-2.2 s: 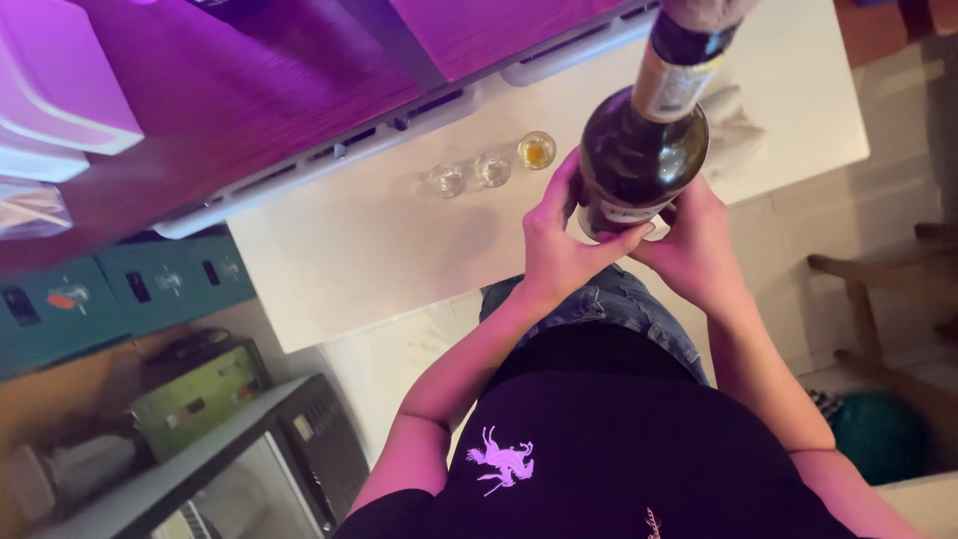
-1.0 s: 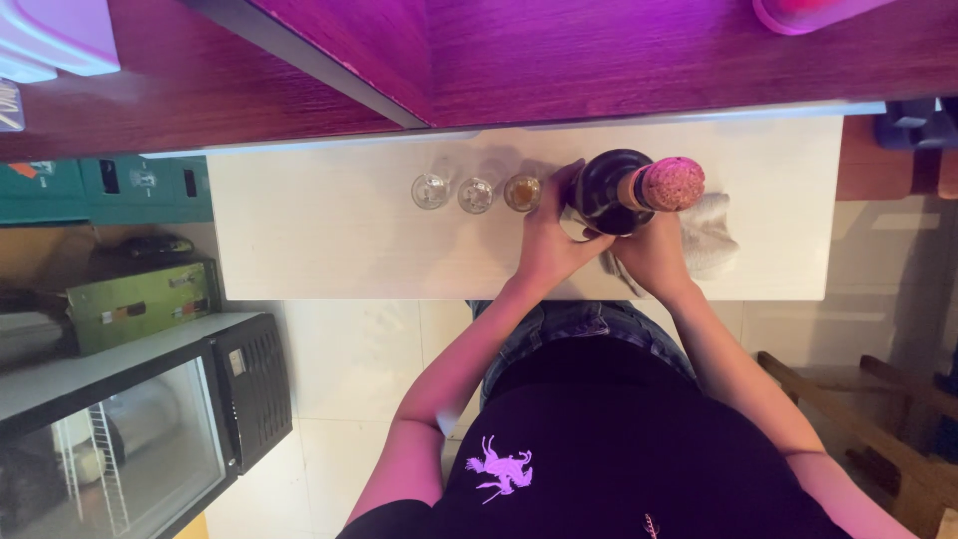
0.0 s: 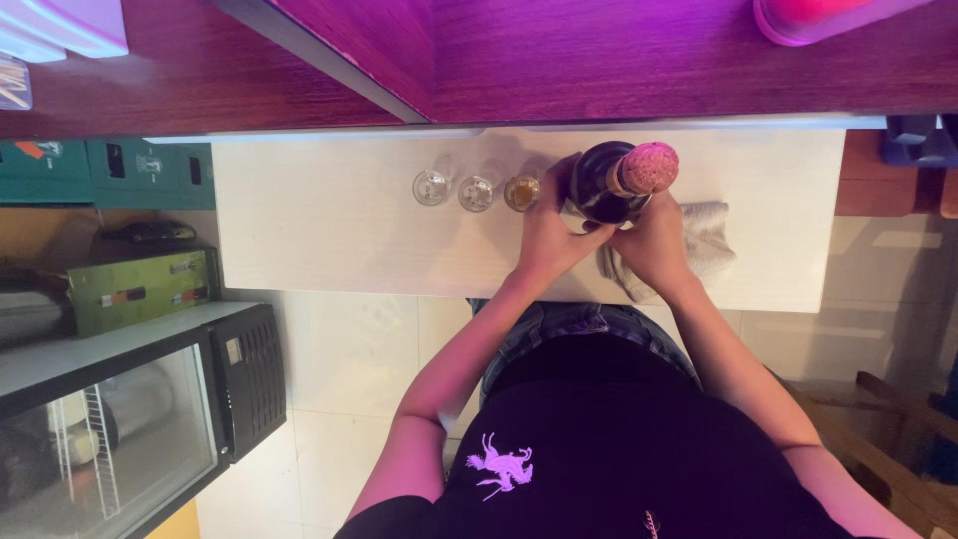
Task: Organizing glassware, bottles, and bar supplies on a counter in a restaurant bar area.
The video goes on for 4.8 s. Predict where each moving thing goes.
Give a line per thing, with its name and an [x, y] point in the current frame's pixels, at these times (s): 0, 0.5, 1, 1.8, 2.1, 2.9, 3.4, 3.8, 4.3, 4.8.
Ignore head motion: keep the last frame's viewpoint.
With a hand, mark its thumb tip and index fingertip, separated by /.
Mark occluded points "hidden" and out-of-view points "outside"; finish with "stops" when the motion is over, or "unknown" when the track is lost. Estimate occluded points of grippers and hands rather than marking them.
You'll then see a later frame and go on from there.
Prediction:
dark wine bottle with cork: [611, 180] [608, 177] [776, 220] stops
square dark bottle with gold cap: hidden hidden hidden hidden hidden outside outside outside outside [653, 111]
left hand: [617, 221]/[573, 156] [617, 224]/[568, 150] [595, 287]/[548, 191] [493, 331]/[501, 249] [479, 359]/[499, 277] [566, 175]/[558, 15] [599, 100]/outside [594, 83]/outside [599, 103]/outside [601, 222]/[594, 73]
right hand: [590, 223]/[607, 191] [586, 223]/[622, 171] [592, 279]/[589, 234] [522, 311]/[517, 258] [513, 335]/[516, 284] [578, 152]/[692, 36] [584, 72]/outside [572, 66]/outside [581, 66]/outside [594, 172]/[648, 113]

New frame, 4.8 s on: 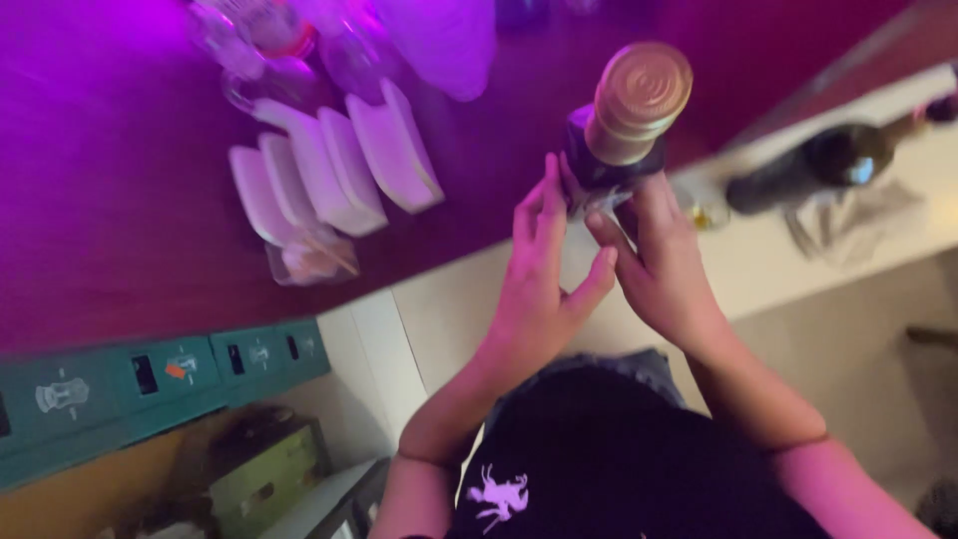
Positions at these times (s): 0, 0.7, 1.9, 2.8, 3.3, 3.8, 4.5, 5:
square dark bottle with gold cap: [614, 153] [678, 251] [659, 197] [634, 215] stops
stack of clear plastic cups: [442, 37] [442, 37] [442, 37] [442, 37] [442, 37] [442, 37] outside [557, 6]
left hand: [613, 255]/[544, 158] [672, 316]/[625, 243] [659, 242]/[623, 201] [682, 373]/[675, 289] [614, 226]/[582, 144] [575, 62]/[440, 3] [551, 51]/[420, 19] [586, 76]/[440, 44]
right hand: [594, 216]/[615, 153] [651, 287]/[660, 256] [651, 231]/[661, 196] [694, 301]/[774, 178] [667, 207]/[732, 62] [600, 61]/outside [533, 75]/[532, 32] [538, 118]/[533, 86]

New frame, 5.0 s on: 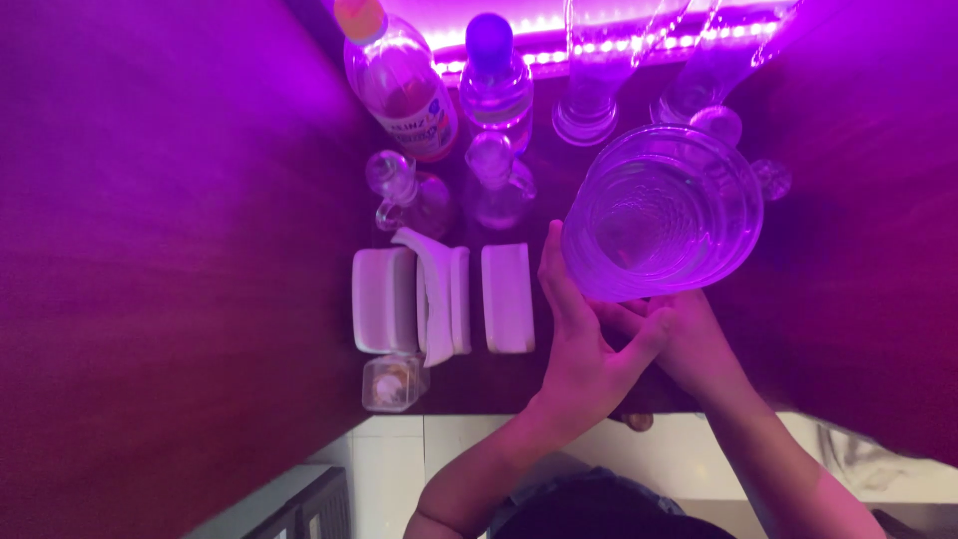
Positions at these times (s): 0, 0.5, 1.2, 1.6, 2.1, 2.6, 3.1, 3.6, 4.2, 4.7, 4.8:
stack of clear plastic cups: [656, 220] [743, 467] outside outside outside [632, 498] [630, 477] outside stops
left hand: [671, 321]/[546, 228] outside/[593, 402] outside outside outside/[578, 478] [644, 490]/[575, 412] [637, 468]/[573, 396] outside/[552, 532] outside/[581, 507] outside/[541, 442] outside/[541, 434]
right hand: [602, 309]/[605, 273] [646, 474]/[642, 449] outside outside [611, 532]/[609, 504] [602, 471]/[596, 448] [600, 442]/[602, 412] outside/[608, 513] outside/[723, 514] [628, 501]/[671, 394] [624, 497]/[661, 390]

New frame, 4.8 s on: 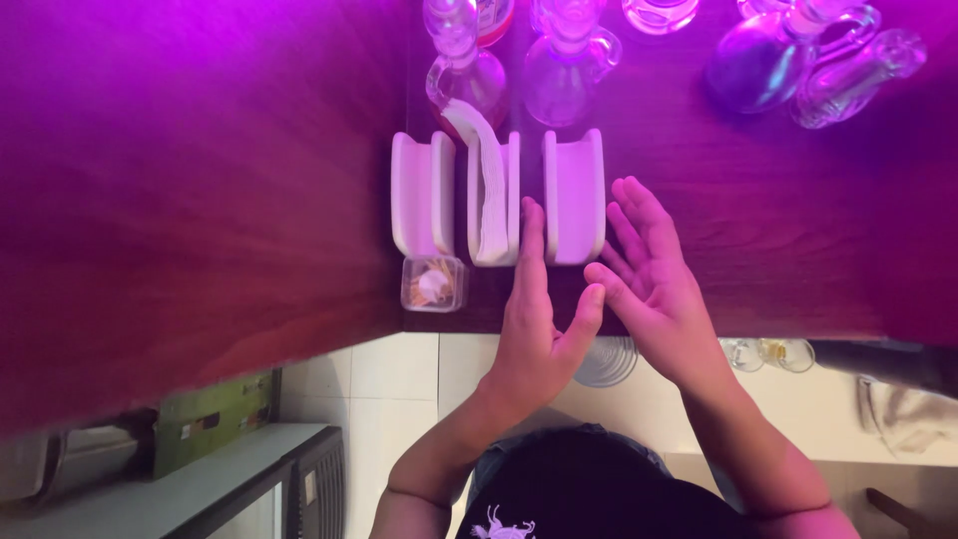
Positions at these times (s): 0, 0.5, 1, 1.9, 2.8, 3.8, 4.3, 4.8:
empty white napkin holder: [575, 198] [570, 201] [589, 267] [489, 368] [500, 301] hidden hidden hidden
clear toothpick box: [433, 284] [433, 284] [433, 284] [433, 284] [433, 284] [433, 284] [433, 284] [440, 313]
left hand: [596, 290]/[528, 205] [581, 292]/[528, 199] [590, 364]/[543, 264] [514, 425]/[469, 363] [512, 354]/[484, 304] [491, 316]/[403, 285] [477, 283]/[387, 246] [503, 302]/[432, 273]
right hand: [596, 275]/[630, 183] [574, 276]/[603, 172] [578, 340]/[629, 237] [507, 423]/[517, 334] [507, 356]/[530, 290] [510, 404]/[523, 311] [462, 353]/[487, 256] [477, 389]/[503, 281]

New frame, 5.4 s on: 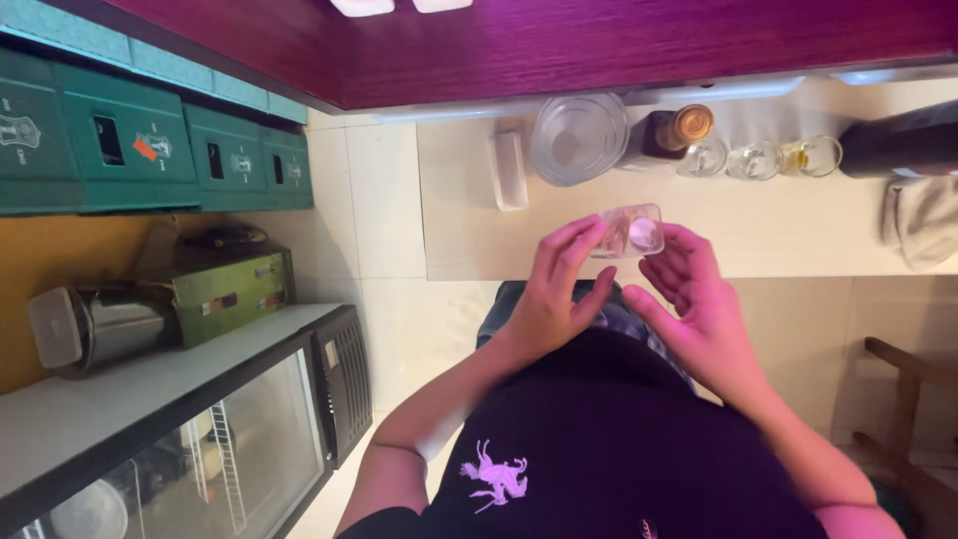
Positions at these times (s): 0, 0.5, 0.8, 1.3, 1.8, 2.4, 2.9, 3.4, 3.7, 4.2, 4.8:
clear toothpick box: [629, 232] [603, 212] [595, 212] [570, 210] stops
white holder with napkins: [442, 4] [442, 4] [442, 4] [442, 4] [442, 4] [442, 4] outside [527, 163] [775, 256] [823, 209] [836, 158]
left hand: [612, 272]/[598, 225] [604, 254]/[585, 205] [594, 253]/[576, 204] [518, 225]/[488, 185] [471, 104]/[395, 18] [492, 50]/outside [487, 68]/outside [604, 252]/[519, 119] [701, 345]/[702, 234] [705, 286]/[722, 212] [714, 249]/[700, 180]
right hand: [629, 295]/[657, 228] [595, 255]/[627, 209] [592, 247]/[618, 208] [597, 243]/[617, 149] [510, 164]/outside [447, 10]/outside [420, 37]/outside [537, 303]/[693, 139] [641, 365]/[817, 274] [704, 289]/[774, 214] [717, 243]/[755, 162]

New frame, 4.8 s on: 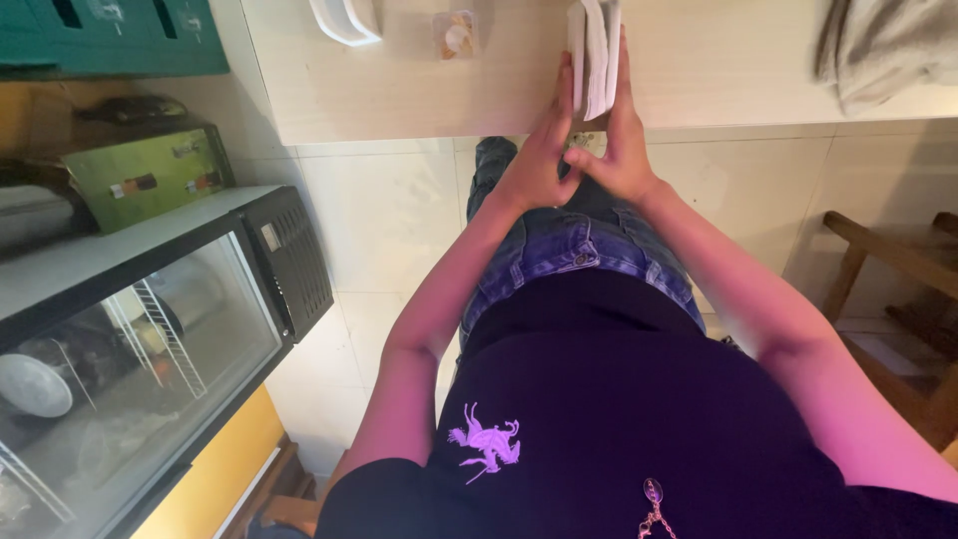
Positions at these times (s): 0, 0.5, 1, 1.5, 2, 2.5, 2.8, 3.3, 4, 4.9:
white holder with napkins: [594, 57] [691, 227] stops
left hand: [585, 159]/[559, 69] [580, 172]/[560, 71] [426, 189]/[442, 159] [214, 69]/outside outside outside outside [423, 74]/outside [799, 241]/[885, 69] [749, 129]/[760, 20]
right hand: [569, 157]/[628, 44] [630, 167]/[689, 66] [514, 218]/[568, 83] [253, 59]/outside outside outside outside [346, 16]/outside [809, 210]/outside [792, 95]/[838, 1]

